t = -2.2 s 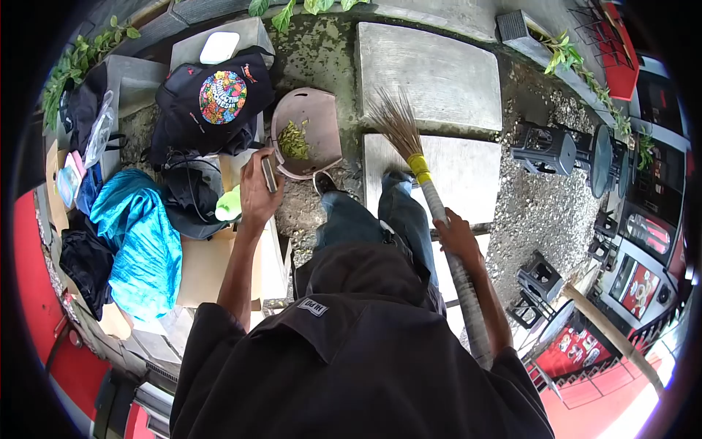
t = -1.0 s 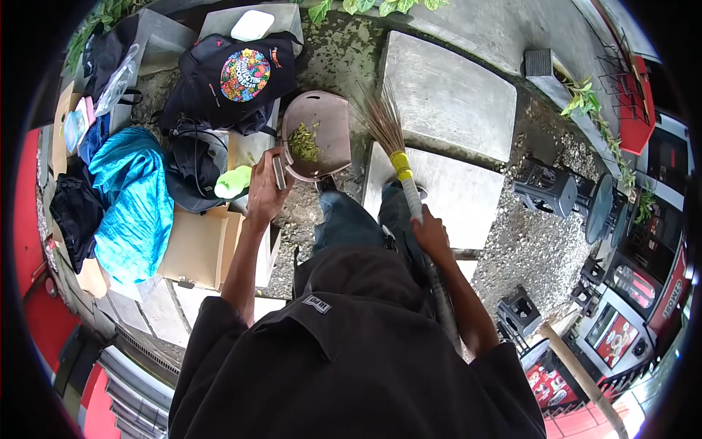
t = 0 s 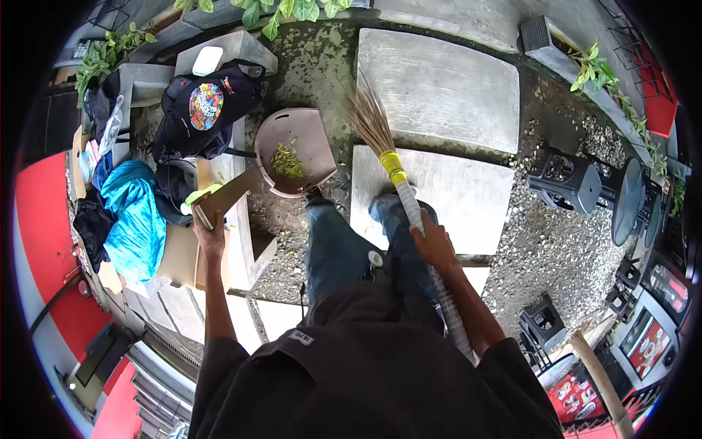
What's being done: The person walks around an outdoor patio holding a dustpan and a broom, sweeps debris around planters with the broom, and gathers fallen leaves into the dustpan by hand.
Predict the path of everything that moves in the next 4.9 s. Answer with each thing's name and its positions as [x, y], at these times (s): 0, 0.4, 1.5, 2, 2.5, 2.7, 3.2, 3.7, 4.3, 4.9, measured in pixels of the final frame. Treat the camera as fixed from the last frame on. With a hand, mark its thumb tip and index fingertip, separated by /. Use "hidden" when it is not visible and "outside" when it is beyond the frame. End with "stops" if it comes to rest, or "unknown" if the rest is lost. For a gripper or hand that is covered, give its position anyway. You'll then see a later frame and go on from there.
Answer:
pink dustpan with wooden handle: [290, 156] [298, 168] [253, 269] [235, 285] [245, 278] [260, 281] [278, 296] [262, 306] [250, 307] [245, 308]
stick broom with white handle and yellow band: [407, 199] [420, 206] [356, 286] [355, 300] [383, 324] [380, 338] [335, 349] [303, 358] [303, 322] [288, 334]
left hand: [219, 209]/[207, 195] [232, 241]/[217, 231] [232, 306]/[221, 298] [221, 322]/[211, 315] [218, 314]/[210, 305] [221, 306]/[214, 298] [223, 292]/[218, 286] [215, 301]/[209, 295] [219, 312]/[213, 304] [231, 314]/[226, 308]
right hand: [414, 224]/[428, 207] [428, 231]/[437, 212] [363, 311]/[372, 300] [358, 325]/[373, 309] [378, 345]/[388, 337] [373, 354]/[380, 349] [327, 363]/[337, 361] [298, 377]/[307, 369] [295, 335]/[310, 329] [282, 350]/[297, 345]

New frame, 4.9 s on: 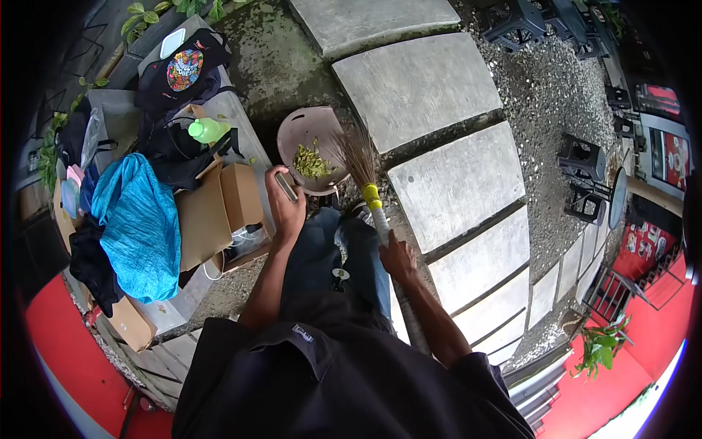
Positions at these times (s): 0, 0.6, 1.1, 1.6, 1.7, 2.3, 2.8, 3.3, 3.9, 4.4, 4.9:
pink dustpan with wooden handle: [311, 154] [322, 152] [348, 154] [351, 154] [352, 153] [364, 156] [360, 149] [351, 143] [345, 146] [339, 148] [407, 109]
stick broom with white handle and yellow band: [378, 217] [410, 250] [393, 258] [408, 273] [409, 282] [394, 263] [392, 259] [391, 247] [395, 252] [431, 271] [477, 260]
left hand: [294, 186]/[284, 169] [290, 186]/[288, 167] [299, 172]/[301, 154] [278, 168]/[276, 148] [275, 170]/[275, 149] [292, 169]/[292, 149] [294, 168]/[294, 147] [275, 153]/[276, 132] [274, 157]/[275, 137] [222, 159]/[217, 140] [319, 69]/[311, 50]
right hand: [383, 245]/[396, 228] [406, 282]/[419, 273] [391, 285]/[401, 277] [403, 300]/[412, 294] [408, 313]/[415, 307] [389, 294]/[400, 286] [386, 290]/[400, 281] [386, 276]/[402, 263] [391, 281]/[405, 270] [426, 301]/[434, 296] [472, 285]/[471, 285]

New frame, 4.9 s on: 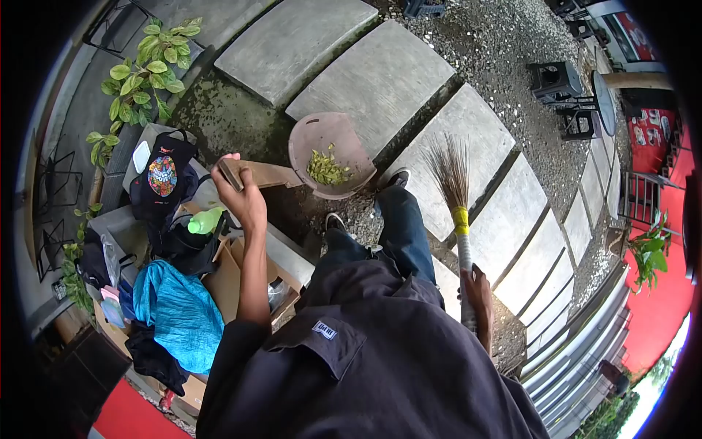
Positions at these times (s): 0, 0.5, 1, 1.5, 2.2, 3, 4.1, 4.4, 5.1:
pink dustpan with wooden handle: [325, 159] [360, 95] [355, 96] [370, 85] [369, 74] [321, 19] outside outside outside
stick broom with white handle and yellow band: [463, 244] [498, 201] [540, 181] [515, 185] [496, 112] outside outside outside hidden
left hand: [243, 169]/[231, 157] [268, 192]/[263, 188] [361, 217]/[343, 226] [392, 178]/[373, 185] [369, 137]/[361, 147] [383, 33]/[365, 50] outside outside outside
right hand: [465, 269]/[467, 267] [506, 221]/[506, 224] [548, 195]/[545, 201] [529, 215]/[525, 218] [511, 135]/[507, 139] outside/[502, 1] outside outside unknown

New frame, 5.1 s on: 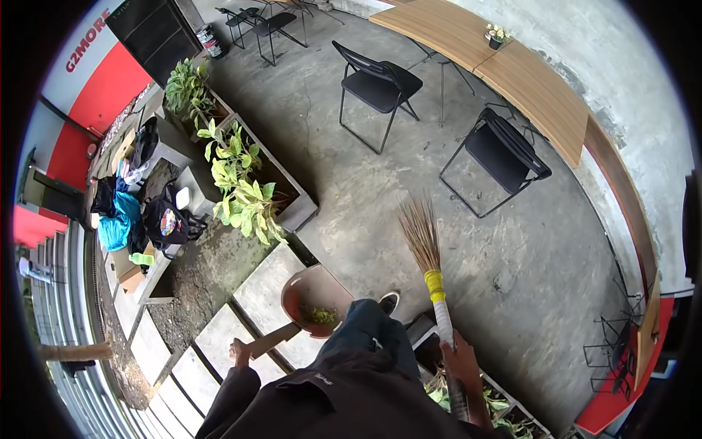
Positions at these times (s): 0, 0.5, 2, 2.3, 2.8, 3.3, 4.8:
pink dustpan with wooden handle: [313, 304] [311, 303] [285, 309] stops
stick broom with white handle and yellow band: [441, 312] [397, 242] [301, 57] [281, 48] [259, 33] [234, 17] [221, 21]
left hand: [251, 349]/[242, 347] [246, 355]/[231, 361] [161, 26]/[168, 28] outside outside [224, 5]/[224, 7] [232, 16]/[234, 21]
right hand: [443, 343]/[449, 334] [411, 264]/[415, 257] [311, 55]/[314, 56] [289, 45]/[294, 48] [261, 30]/[268, 32] [238, 15]/[240, 17] [221, 3]/[223, 5]

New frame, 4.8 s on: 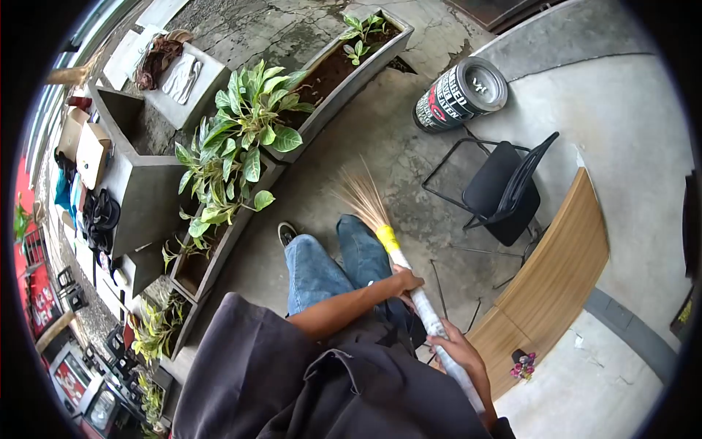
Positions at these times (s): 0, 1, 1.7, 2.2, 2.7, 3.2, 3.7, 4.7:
stick broom with white handle and yellow band: [399, 261] [327, 258] [278, 304] [287, 358] [289, 360] [301, 327] [248, 352] [252, 400]
left hand: [424, 281]/[406, 280] [356, 280]/[344, 274] [296, 316]/[288, 306] [305, 367]/[296, 359] [310, 365]/[301, 358] [315, 327]/[307, 319] [264, 362]/[262, 356] [265, 408]/[258, 397]
right hand: [429, 339]/[430, 327] [320, 357]/[347, 332] [278, 378]/[296, 360] [301, 423]/[311, 405] [302, 421]/[308, 405] [289, 374]/[302, 366] [255, 407]/[264, 396] outside/[266, 433]

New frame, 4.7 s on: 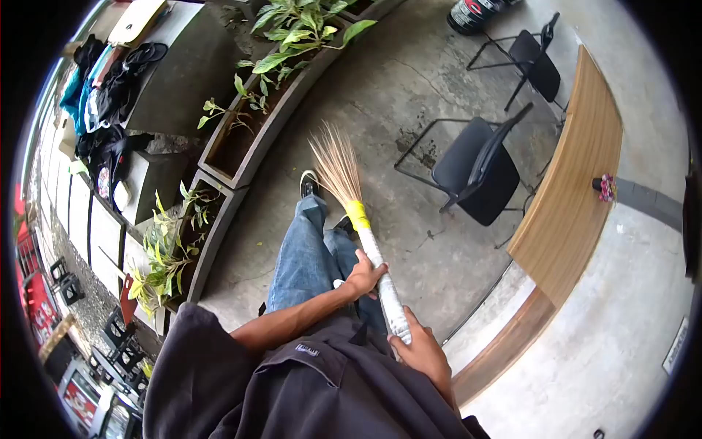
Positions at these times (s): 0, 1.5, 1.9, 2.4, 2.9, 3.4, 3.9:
stick broom with white handle and yellow band: [369, 244] [296, 318] [268, 335] [288, 376] [294, 361] [317, 326] [328, 342]
left hand: [388, 264]/[366, 256] [320, 329]/[306, 311] [292, 336]/[278, 326] [324, 391]/[306, 373] [323, 368]/[318, 351] [337, 321]/[328, 317] [349, 339]/[342, 332]
right hand: [395, 335]/[407, 306] [320, 396]/[333, 372] [305, 393]/[303, 371] outside/[347, 429] [350, 424]/[350, 403] [337, 385]/[346, 365] [351, 406]/[360, 386]

